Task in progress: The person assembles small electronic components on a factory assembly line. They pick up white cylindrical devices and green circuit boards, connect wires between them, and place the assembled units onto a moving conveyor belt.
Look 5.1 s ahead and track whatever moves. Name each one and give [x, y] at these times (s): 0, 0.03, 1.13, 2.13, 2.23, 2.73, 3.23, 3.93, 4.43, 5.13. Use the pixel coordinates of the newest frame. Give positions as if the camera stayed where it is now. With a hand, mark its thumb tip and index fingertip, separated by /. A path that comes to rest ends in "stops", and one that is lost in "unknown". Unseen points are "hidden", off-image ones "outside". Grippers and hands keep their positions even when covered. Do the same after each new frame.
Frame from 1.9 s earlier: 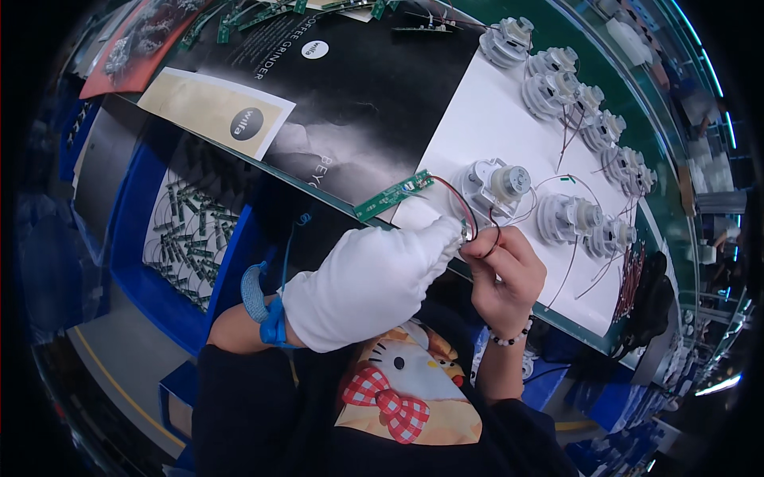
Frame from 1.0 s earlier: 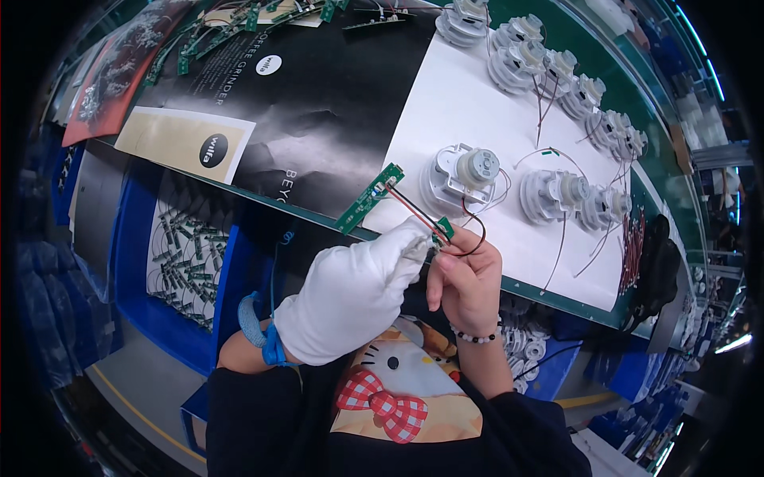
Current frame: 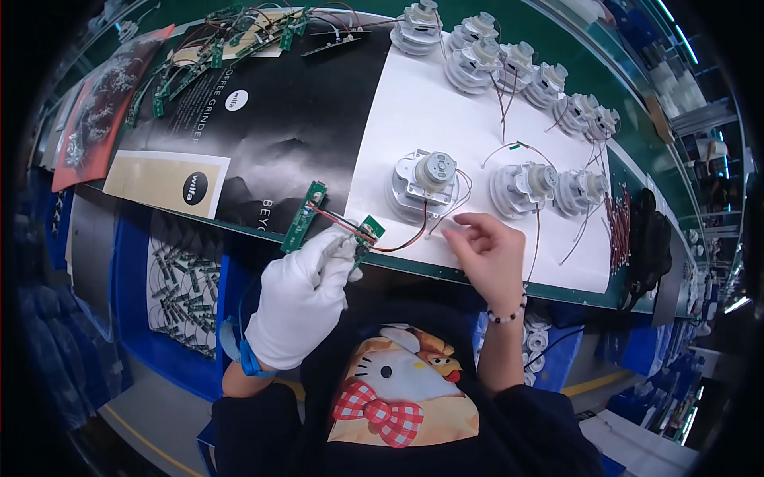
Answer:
white cylindrical motor unit: [423, 185] [423, 185] [423, 185] [423, 185] [423, 185] [423, 185] [423, 185] [423, 185] [420, 26] outside
wired pair of green circuit boards: [306, 216] [305, 218] [326, 209] [372, 193] [376, 194] [326, 207] [334, 212] [347, 189] [310, 154] outside
left hand: [342, 255]/[348, 233] [342, 256]/[347, 233] [361, 260]/[372, 226] [349, 260]/[378, 229] [352, 256]/[384, 222] [362, 265]/[380, 219] [372, 269]/[390, 229] [382, 233]/[405, 187] [454, 195]/[452, 162] unknown
right hand: [446, 237]/[451, 226] [448, 241]/[454, 228] [425, 239]/[419, 234] [402, 240]/[418, 234] [401, 237]/[421, 232] [429, 235]/[429, 230] [432, 239]/[431, 228] [438, 224]/[434, 184] [441, 249]/[451, 246] [416, 301]/[410, 257]

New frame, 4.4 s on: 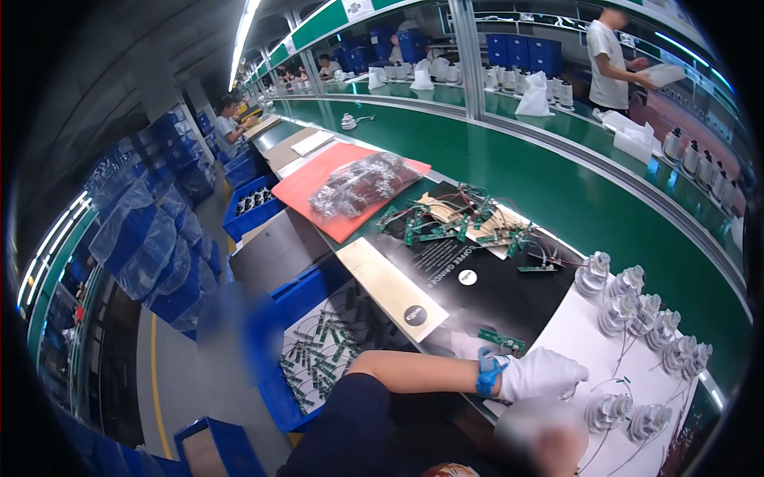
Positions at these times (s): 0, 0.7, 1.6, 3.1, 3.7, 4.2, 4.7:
white cylindrical motor unit: [593, 287] [608, 151] [610, 219] stops
wired pair of green circuit boards: [501, 340] [573, 200] [580, 229] stops
wired pair of green circuit boards: hidden hidden hidden [494, 356] [543, 427] [548, 437] [551, 436]
left hand: [566, 400]/[575, 379] [619, 134]/[600, 116] [509, 219]/[500, 221] [487, 361]/[480, 347] [532, 431]/[526, 427] [538, 442]/[530, 442] [536, 446]/[529, 442]
right hand: [538, 435]/[545, 436] [501, 458]/[517, 430] [546, 454]/[563, 434] [582, 451]/[584, 450] [591, 464]/[583, 458] [555, 449]/[559, 445] [553, 451]/[558, 453]

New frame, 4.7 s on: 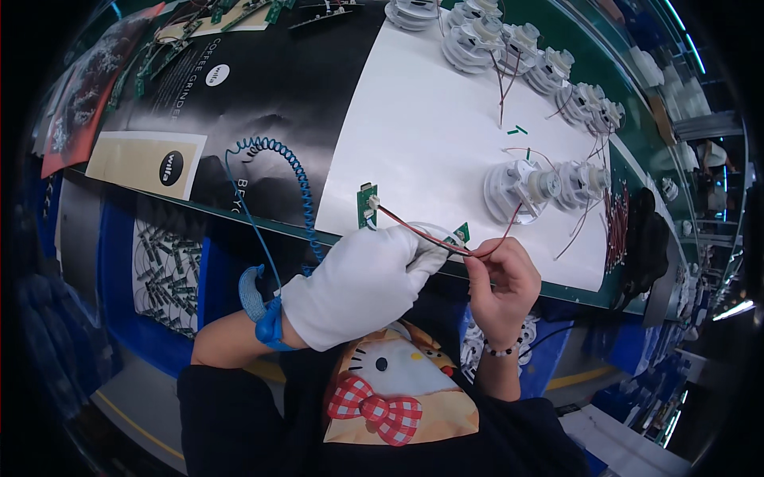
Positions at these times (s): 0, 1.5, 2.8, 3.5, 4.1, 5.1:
wired pair of green circuit boards: [451, 241] [463, 246] [431, 236] [450, 231] [457, 220] [445, 243]
left hand: [436, 264]/[423, 260] [434, 270]/[435, 262] [408, 251]/[402, 251] [423, 248]/[417, 240] [428, 244]/[419, 234] [428, 266]/[446, 240]
right hand: [466, 256]/[475, 258] [461, 273]/[461, 261] [535, 174]/[530, 190] [568, 138]/[557, 127] [489, 234]/[487, 230] [469, 239]/[462, 217]

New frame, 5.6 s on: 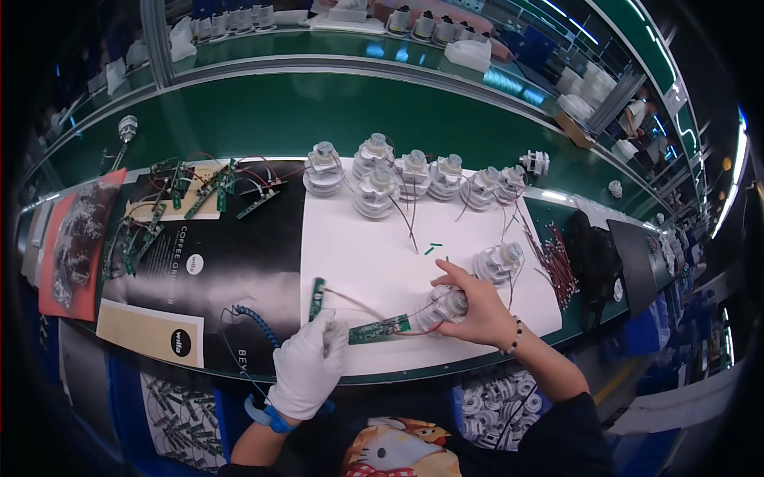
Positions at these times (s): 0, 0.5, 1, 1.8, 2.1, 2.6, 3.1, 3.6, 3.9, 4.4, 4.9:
white cylindrical motor unit: [442, 308] [408, 48] [391, 132] [203, 117] stops
wired pair of green circuit boards: [377, 329] [359, 47] [380, 106] [411, 94] stops
white cylindrical motor unit: [535, 162] [535, 162] [535, 162] [487, 89] [352, 306] [363, 315] [371, 315] stops
red and black wire lead: hidden hidden hidden hidden hidden hidden [553, 262] [536, 310] [403, 339] [376, 320] [379, 321]
left hand: [341, 331]/[331, 316] [319, 345]/[304, 320] [309, 338]/[308, 326] [301, 338]/[293, 321] [342, 328]/[311, 284] [363, 309]/[340, 277] [346, 316]/[318, 268] [358, 323]/[387, 312] [384, 299]/[360, 293] [387, 302]/[363, 295] [394, 302]/[367, 301]
right hand: [431, 331]/[435, 264] [390, 40]/[411, 24] [385, 124]/[408, 113] [455, 115]/[474, 74] [358, 340]/[337, 269] [544, 242]/[547, 235] [562, 254]/[564, 253] [545, 288]/[553, 275] [407, 344]/[399, 339] [379, 321]/[372, 326] [383, 327]/[378, 328]

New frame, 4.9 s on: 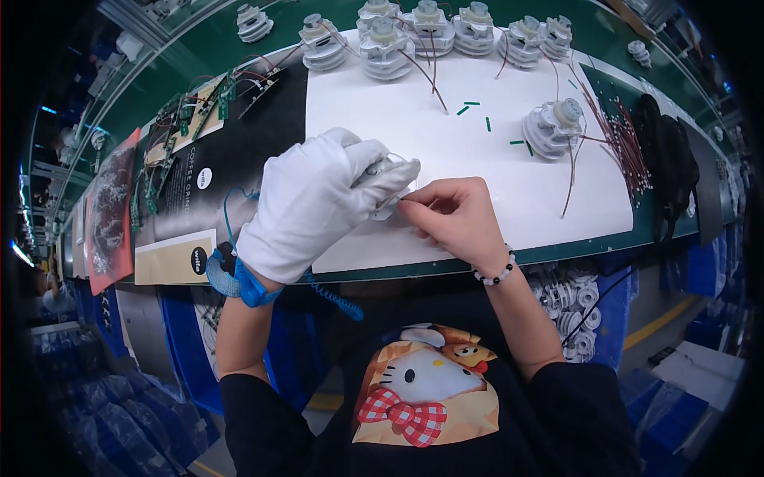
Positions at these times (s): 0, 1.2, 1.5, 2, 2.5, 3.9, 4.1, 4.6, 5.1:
white cylindrical motor unit: [382, 193] [378, 189] [380, 185] [348, 210] stops
wired pair of green circuit boards: hidden hidden hidden [167, 158] [250, 200] [325, 256] [331, 259] [342, 269] [349, 266]
red and black wire lead: [401, 200] [402, 198] [405, 190] [440, 213] [443, 222] [389, 229] [392, 228] [393, 231] [405, 231]
left hand: [408, 170]/[374, 173] [393, 167]/[384, 158] [391, 167]/[386, 154] [167, 177]/[169, 178] [240, 206]/[237, 196] [326, 276]/[330, 260] [334, 279]/[340, 262] [336, 278]/[345, 275] [329, 272]/[343, 274]
right hand: [405, 208]/[402, 210] [402, 201]/[405, 207] [405, 193]/[403, 199] [458, 242]/[446, 242] [455, 267]/[446, 269] [357, 250]/[358, 244] [361, 248]/[364, 243] [372, 253]/[371, 252] [378, 256]/[380, 240]

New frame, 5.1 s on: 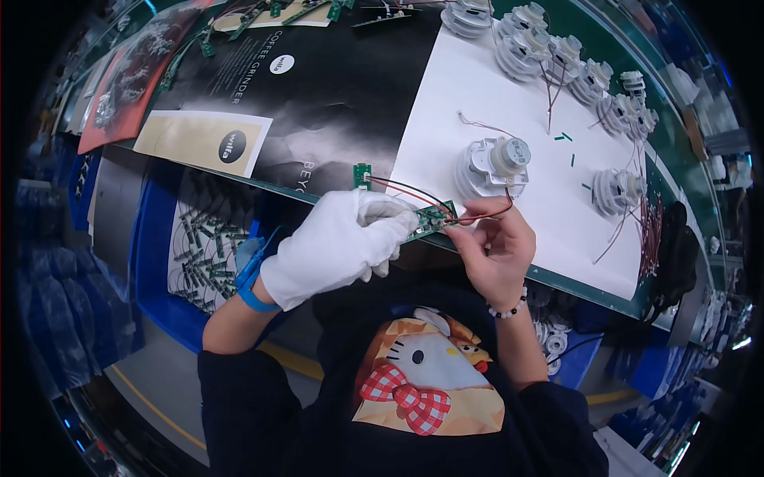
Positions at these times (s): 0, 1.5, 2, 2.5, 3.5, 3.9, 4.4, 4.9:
wired pair of green circuit boards: [427, 222] [430, 235] [427, 226] [427, 218] [429, 208] [432, 206] [446, 208] [393, 171]
red and black wire lead: [492, 213] [488, 233] [487, 229] [484, 226] [459, 218] [465, 218] [481, 225] [447, 201]
left hand: [410, 218]/[411, 227] [406, 251]/[407, 249] [402, 244]/[404, 242] [399, 243]/[405, 232] [397, 241]/[408, 213] [393, 238]/[412, 204] [387, 244]/[418, 201] [366, 164]/[365, 142]
right hand: [453, 225]/[464, 211] [465, 123]/[477, 127] [506, 84]/[507, 80] [490, 172]/[489, 159] [470, 205]/[474, 206] [464, 196]/[467, 184] [473, 206]/[467, 152] [496, 202]/[522, 129]

